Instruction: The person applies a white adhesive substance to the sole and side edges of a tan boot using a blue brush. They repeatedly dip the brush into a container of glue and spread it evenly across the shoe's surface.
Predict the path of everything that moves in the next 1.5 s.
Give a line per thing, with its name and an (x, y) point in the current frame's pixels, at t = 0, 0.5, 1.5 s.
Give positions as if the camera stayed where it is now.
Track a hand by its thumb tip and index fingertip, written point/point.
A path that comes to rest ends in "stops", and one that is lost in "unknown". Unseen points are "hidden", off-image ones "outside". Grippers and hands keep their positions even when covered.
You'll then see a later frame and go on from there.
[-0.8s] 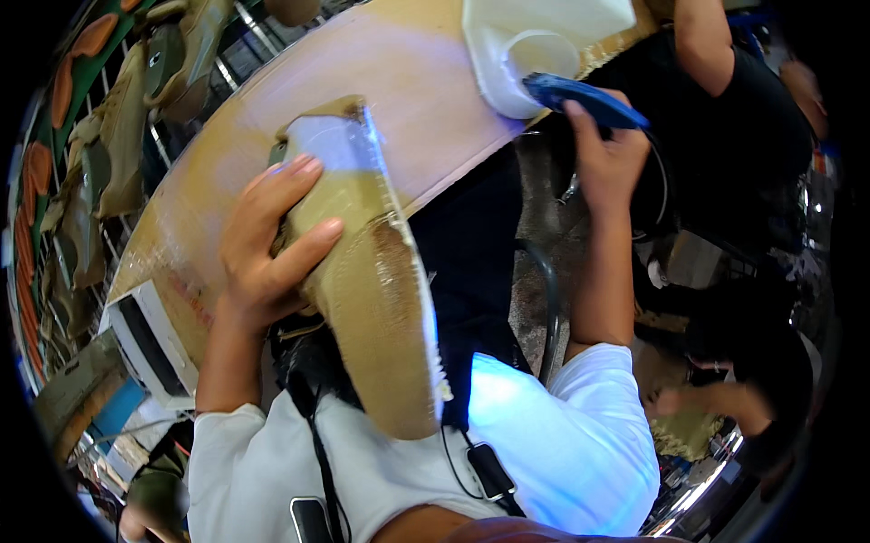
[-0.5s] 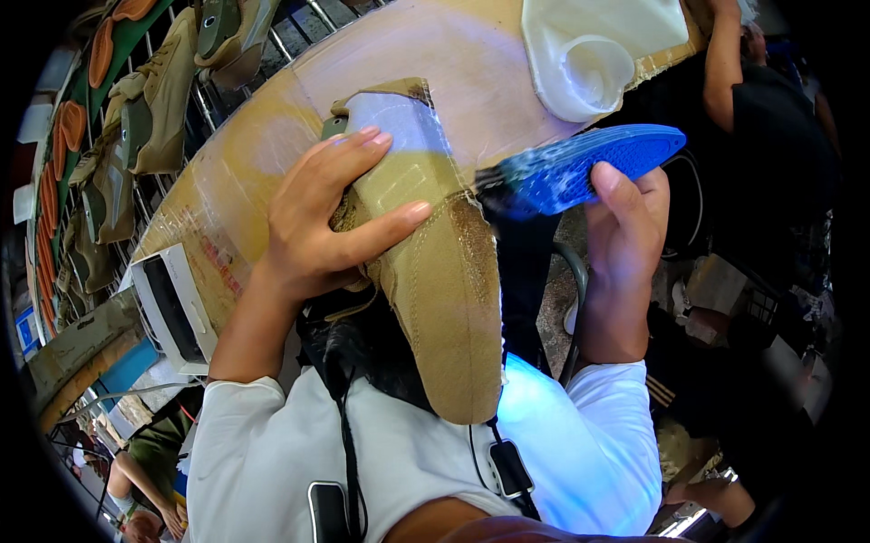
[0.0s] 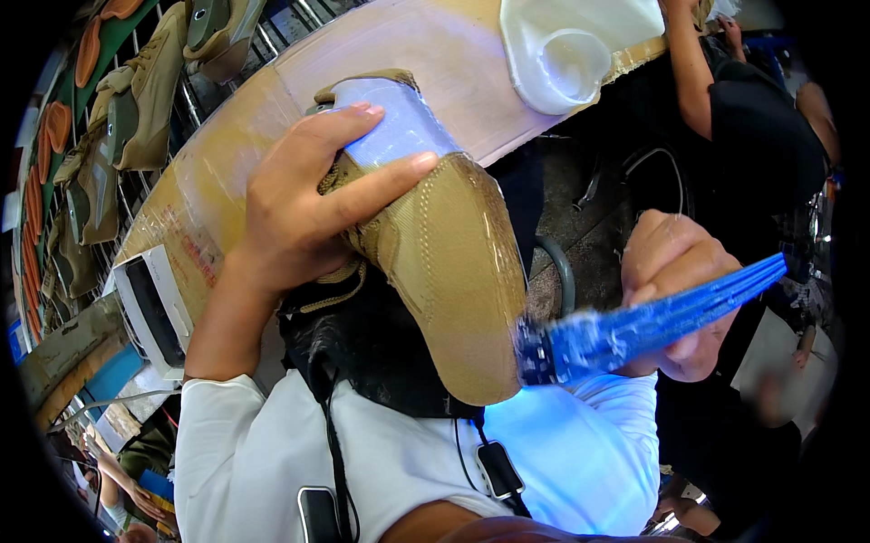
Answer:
tan boot: (428, 242) (443, 231) (431, 120)
blue glue brush: (646, 326) (674, 372) (714, 217)
left hand: (377, 203)/(426, 162) (373, 186)/(421, 121) (363, 142)/(373, 18)
right hand: (662, 358)/(645, 281) (695, 407)/(708, 319) (717, 317)/(727, 192)

